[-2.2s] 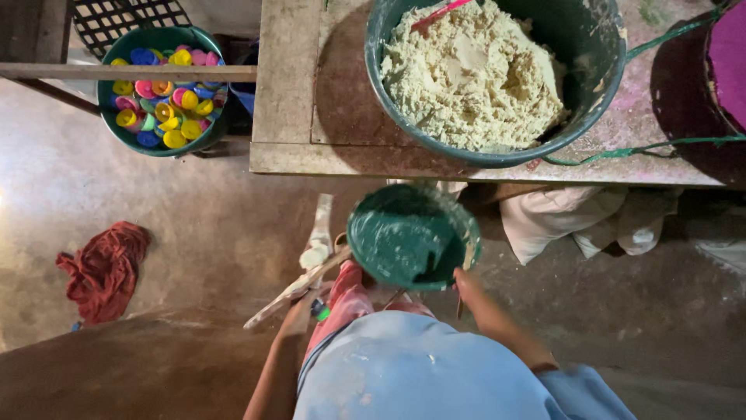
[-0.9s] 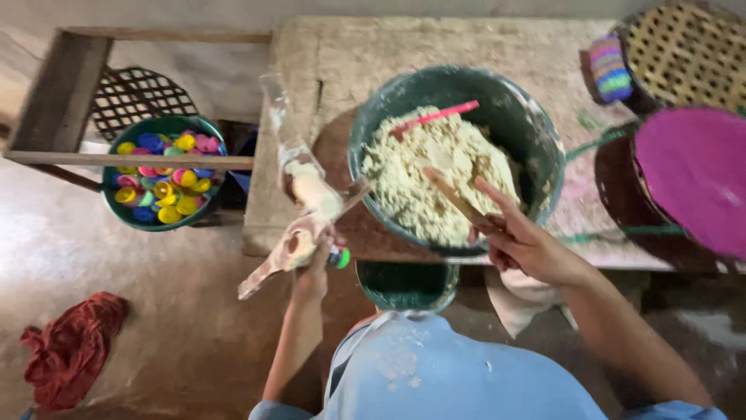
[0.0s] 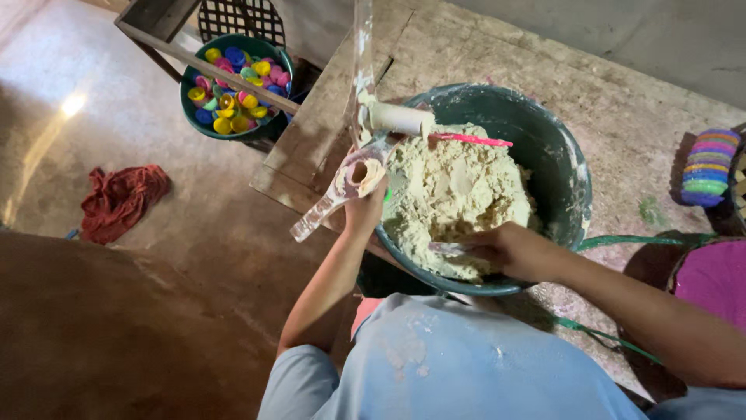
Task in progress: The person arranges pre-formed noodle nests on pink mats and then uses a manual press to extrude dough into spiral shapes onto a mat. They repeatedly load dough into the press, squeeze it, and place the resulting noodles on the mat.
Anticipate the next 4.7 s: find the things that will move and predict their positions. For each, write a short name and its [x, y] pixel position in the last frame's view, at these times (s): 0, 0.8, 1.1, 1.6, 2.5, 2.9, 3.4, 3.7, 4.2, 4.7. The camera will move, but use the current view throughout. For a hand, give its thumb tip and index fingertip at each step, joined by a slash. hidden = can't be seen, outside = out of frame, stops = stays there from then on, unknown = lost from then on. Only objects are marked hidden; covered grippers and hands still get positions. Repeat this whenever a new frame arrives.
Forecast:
wooden noodle press: [361, 166] [448, 187] [420, 157] [439, 154] [422, 181] [422, 165] [419, 164] [434, 163] [406, 113] [406, 132]
flat wooden spatula: [455, 249] [486, 173] [501, 138] [501, 166] [465, 197] [452, 176] [469, 172] [454, 176] [436, 182] [456, 174]
left hand: [385, 173]/[378, 159] [448, 214]/[455, 173] [439, 172]/[427, 136] [446, 185]/[443, 131] [424, 205]/[429, 171] [436, 186]/[436, 144] [438, 184]/[435, 119] [441, 173]/[450, 125] [437, 129]/[403, 81] [423, 137]/[400, 65]
right hand: [478, 255]/[459, 240] [500, 210]/[494, 203] [544, 194]/[534, 172] [515, 214]/[512, 186] [518, 216]/[498, 201] [505, 197]/[496, 180] [529, 203]/[519, 188] [501, 204]/[486, 184] [466, 210]/[463, 179] [470, 198]/[474, 175]

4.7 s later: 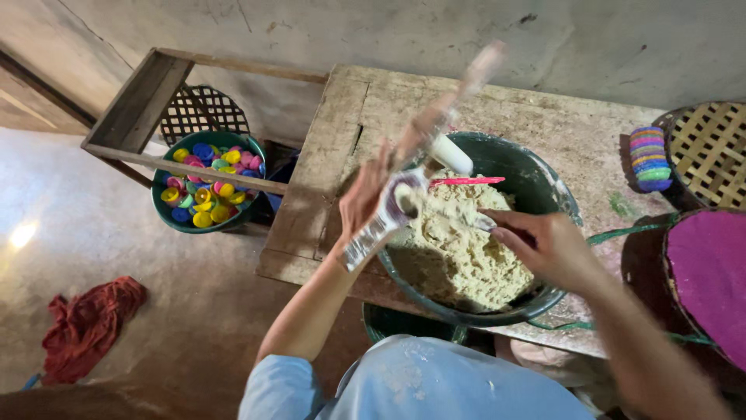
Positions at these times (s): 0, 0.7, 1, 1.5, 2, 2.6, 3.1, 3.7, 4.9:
wooden noodle press: [407, 189] [428, 221] [403, 196] [393, 163] [737, 375] outside outside outside outside
flat wooden spatula: [460, 215] [430, 241] [466, 231] [457, 247] [449, 261] stops
left hand: [421, 190]/[390, 136] [430, 245]/[434, 198] [421, 214]/[420, 179] [413, 204]/[414, 197] [643, 385]/[661, 349] outside outside [739, 230]/outside [659, 233]/[683, 260]
right hand: [481, 233]/[475, 212] [473, 265]/[465, 247] [504, 270]/[501, 248] [481, 258]/[489, 221] outside outside outside outside outside

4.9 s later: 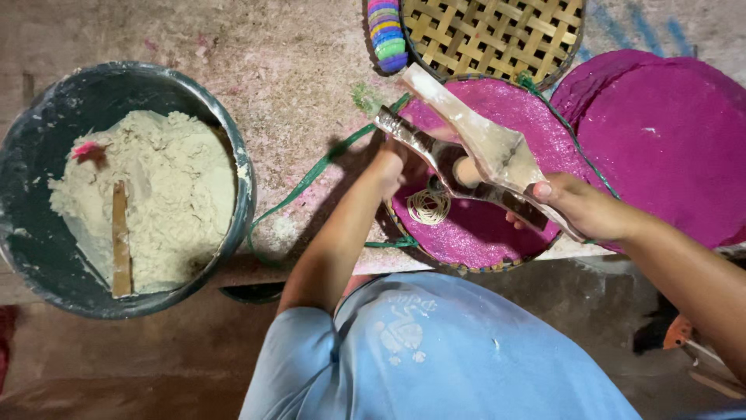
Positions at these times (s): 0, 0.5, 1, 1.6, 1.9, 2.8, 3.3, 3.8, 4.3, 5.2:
wooden noodle press: [476, 167] [489, 162] [454, 135] [444, 131] [462, 120] [541, 129] [593, 163] [587, 165] [469, 172] [455, 123]
round bamboo tray with pink mat: [480, 173] [480, 173] [480, 173] [480, 173] [480, 173] [480, 173] [480, 173] [474, 177] [493, 192] [493, 192]
left hand: [404, 116]/[434, 140] [398, 189]/[399, 163] [352, 66]/[380, 56] [351, 63]/[372, 61] [370, 48]/[394, 43] [399, 187]/[393, 173] [401, 160]/[401, 157] [382, 147]/[385, 129] [352, 109]/[399, 82] [366, 51]/[382, 60]
right hand: [535, 187]/[513, 215] [551, 189]/[515, 208] [510, 146]/[497, 182] [493, 144]/[486, 180] [510, 132]/[505, 161] [588, 173]/[529, 160] [632, 222]/[567, 186] [632, 224]/[562, 191] [529, 194]/[493, 219] [495, 139]/[497, 172]

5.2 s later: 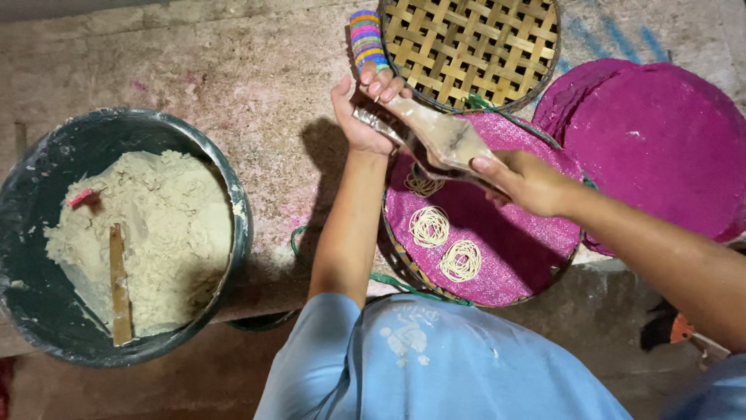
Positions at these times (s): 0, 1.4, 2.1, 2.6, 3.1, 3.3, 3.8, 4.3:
wooden noodle press: [443, 145] [591, 163] [454, 189] [438, 151] [443, 137] [442, 132] [464, 109] [456, 106]
round bamboo tray with pink mat: [484, 210] [465, 208] [477, 193] stops
left hand: [350, 82]/[367, 89] [377, 166]/[383, 153] [342, 117]/[385, 118] [345, 100]/[367, 114] [345, 85]/[371, 99] [372, 87]/[403, 96] [392, 129]/[395, 106] [367, 43]/[393, 67]
right hand: [483, 158]/[488, 188] [632, 213]/[569, 201] [500, 192]/[490, 229] [477, 158]/[488, 183] [483, 144]/[491, 156] [482, 142]/[490, 168] [504, 130]/[501, 158] [497, 118]/[500, 129]

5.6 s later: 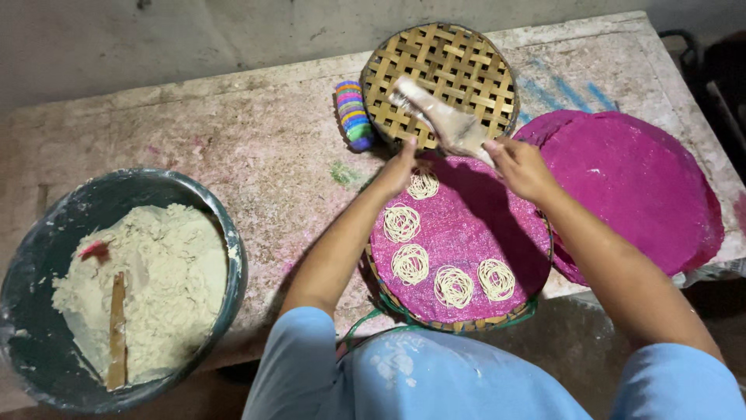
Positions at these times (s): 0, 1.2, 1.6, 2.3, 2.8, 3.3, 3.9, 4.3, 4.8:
wooden noodle press: [455, 127] [118, 303] [96, 305] [22, 369] [22, 365] [35, 297] [49, 292] [92, 281] [224, 240]
flat wooden spatula: [117, 330] [117, 330] [123, 304] [132, 263] [181, 328] [180, 317] [200, 321] [183, 239] [243, 229]
left hand: [416, 134]/[421, 137] [146, 320]/[169, 297] [124, 326]/[132, 323] [56, 346]/[23, 346] [55, 339]/[19, 343] [65, 281]/[33, 277] [77, 278]/[55, 269] [139, 271]/[83, 260] [245, 240]/[224, 213]
right hand: [489, 145]/[493, 153] [285, 263]/[269, 246] [119, 216]/[70, 198] [201, 253]/[173, 240] [213, 313]/[177, 321] [218, 293]/[183, 301] [227, 297]/[201, 313] [225, 229]/[206, 228] [256, 250]/[245, 240]

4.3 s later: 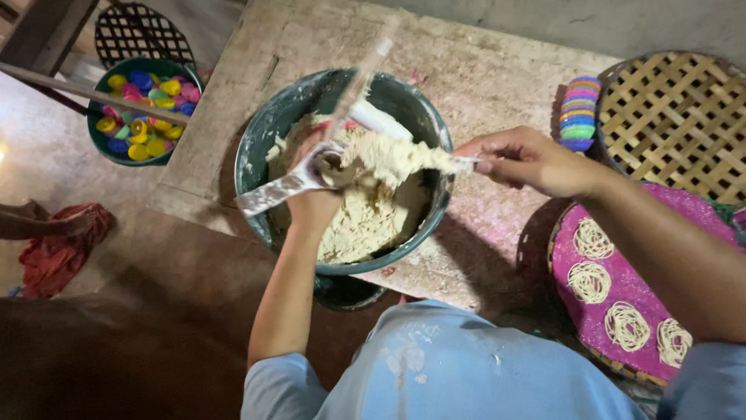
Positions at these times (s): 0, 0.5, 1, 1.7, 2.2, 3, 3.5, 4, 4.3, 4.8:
wooden noodle press: [329, 159] [447, 177] [538, 155] [621, 194] [611, 233] [625, 233] [596, 173] [436, 128] [473, 175] [647, 293]
flat wooden spatula: [437, 160] [505, 178] [582, 198] [728, 259] outside [679, 253] [638, 238] [547, 213] [527, 209] [481, 197]
left hand: [362, 168]/[333, 138] [466, 187]/[462, 154] [546, 175]/[541, 141] [621, 208]/[625, 149] [614, 262]/[623, 238] [633, 252]/[649, 206] [607, 202]/[602, 148] [461, 151]/[452, 137] [466, 217]/[472, 183] [599, 309]/[608, 285]
right hand: [479, 169]/[453, 160] [506, 201]/[497, 187] [588, 238]/[587, 201] [724, 284]/[712, 264] outside [744, 290]/[733, 258] [638, 280]/[642, 251] [559, 251]/[545, 223] [529, 174]/[515, 136] outside

